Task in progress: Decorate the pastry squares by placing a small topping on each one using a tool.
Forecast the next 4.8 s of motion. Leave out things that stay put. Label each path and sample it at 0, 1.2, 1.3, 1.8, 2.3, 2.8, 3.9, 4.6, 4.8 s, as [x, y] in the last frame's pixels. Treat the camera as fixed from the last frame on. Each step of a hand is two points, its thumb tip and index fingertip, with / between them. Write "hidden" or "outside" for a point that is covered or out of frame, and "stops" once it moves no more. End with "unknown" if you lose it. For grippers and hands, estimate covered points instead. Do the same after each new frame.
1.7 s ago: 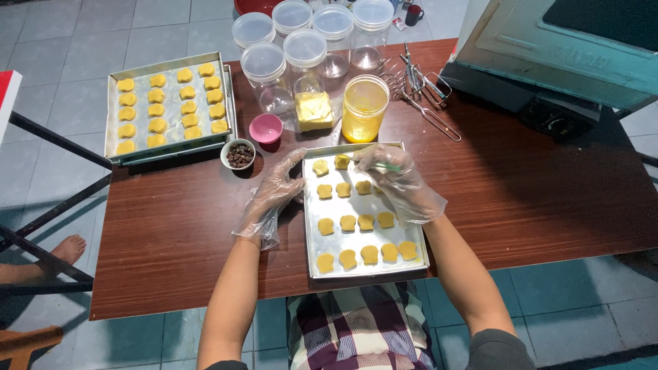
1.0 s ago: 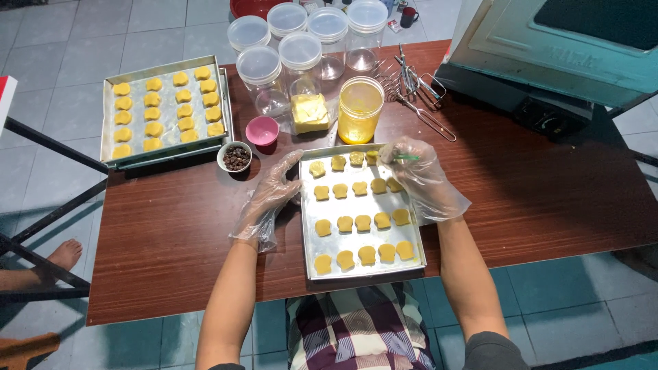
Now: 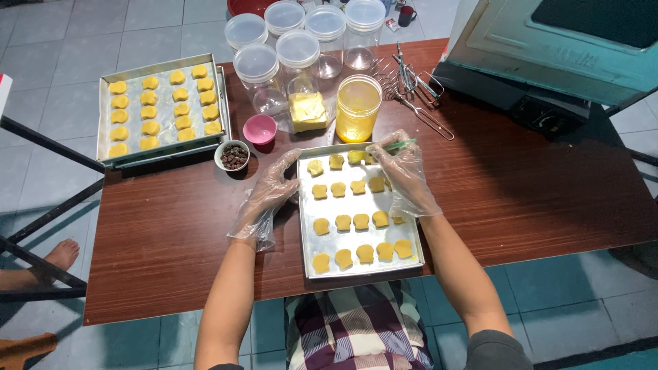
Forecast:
green-handled pastry brush with yellow tip: [390, 148] [371, 163] [371, 157] [366, 146] [372, 138] [395, 141] [375, 152] [360, 168] [370, 170]
right hand: [365, 145]/[372, 146] [345, 171]/[348, 170] [344, 162]/[347, 160] [361, 140]/[365, 134] [360, 135]/[365, 126] [372, 144]/[383, 137] [354, 154]/[359, 149] [348, 173]/[344, 172] [352, 171]/[349, 175]

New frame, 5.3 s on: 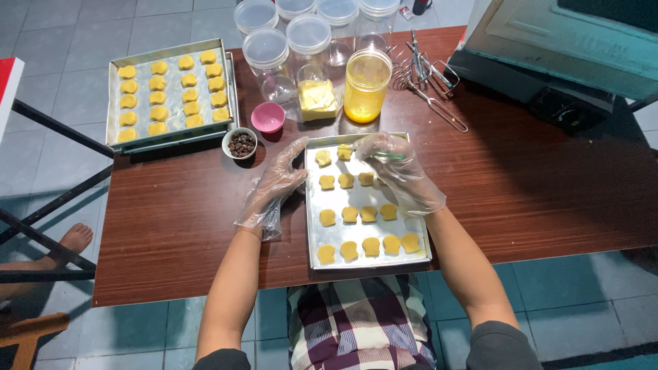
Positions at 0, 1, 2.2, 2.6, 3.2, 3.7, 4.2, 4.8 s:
right hand: [359, 164]/[355, 168] [357, 159]/[354, 157] [355, 161]/[353, 163] [347, 170]/[344, 166] [354, 165]/[350, 168] [352, 162]/[351, 153] [347, 157]/[345, 160] [348, 163]/[345, 164]

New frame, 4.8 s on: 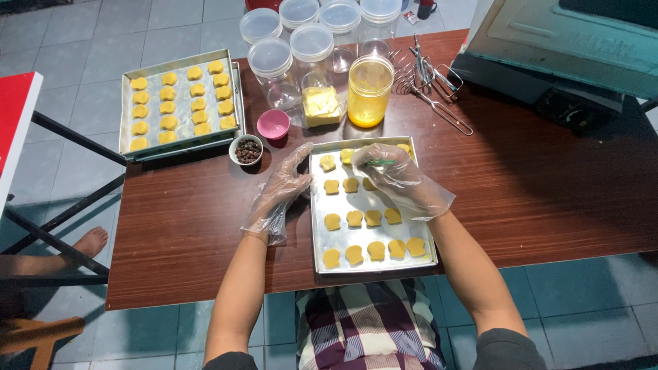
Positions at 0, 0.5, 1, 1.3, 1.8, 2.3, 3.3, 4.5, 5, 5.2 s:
right hand: [352, 169]/[348, 170] [350, 166]/[348, 167] [345, 172]/[346, 171] [348, 168]/[344, 168] [348, 161]/[351, 154] [347, 169]/[345, 165] [358, 161]/[356, 156] [354, 164]/[351, 158] [351, 163]/[349, 159] [348, 168]/[343, 165]

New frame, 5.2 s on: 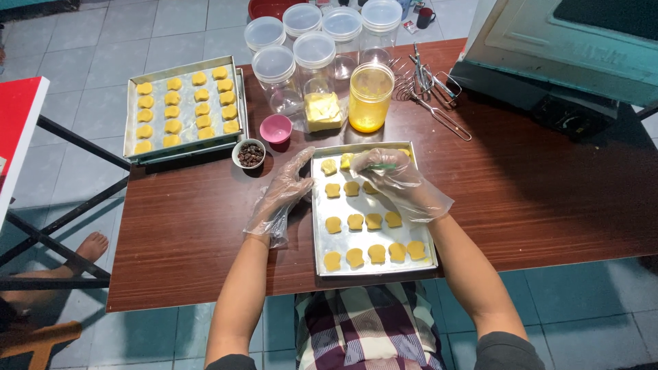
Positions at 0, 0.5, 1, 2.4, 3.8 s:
right hand: [349, 173]/[345, 169] [347, 173]/[346, 167] [361, 153]/[363, 150] [360, 153]/[362, 151] [365, 156]/[366, 160]

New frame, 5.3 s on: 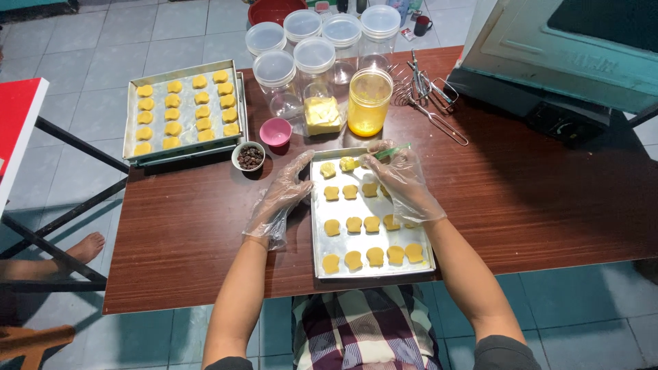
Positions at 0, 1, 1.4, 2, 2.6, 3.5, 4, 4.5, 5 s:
green-handled pastry brush with yellow tip: [372, 157] [373, 164] [375, 163] [373, 160] [369, 166] [372, 161] [368, 167] [361, 166] [359, 168]
right hand: [362, 152]/[366, 146] [350, 170]/[350, 165] [354, 171]/[350, 156] [355, 166]/[354, 156] [345, 178]/[344, 167] [349, 171]/[350, 158] [343, 178]/[342, 168] [344, 175]/[338, 160] [344, 171]/[336, 170]

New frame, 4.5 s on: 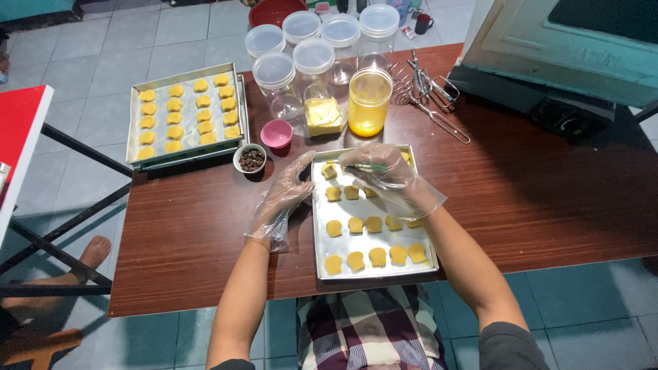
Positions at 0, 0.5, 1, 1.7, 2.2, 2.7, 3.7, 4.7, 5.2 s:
green-handled pastry brush with yellow tip: [361, 166] [359, 169] [358, 176] [358, 170] [376, 163] [375, 168] [384, 163] [402, 157] [398, 152]
right hand: [344, 177]/[337, 162] [344, 172]/[335, 171] [345, 182]/[338, 179] [345, 179]/[335, 175] [358, 168]/[351, 159] [352, 173]/[350, 162] [358, 175]/[356, 172] [380, 151]/[378, 150] [370, 165]/[371, 155]

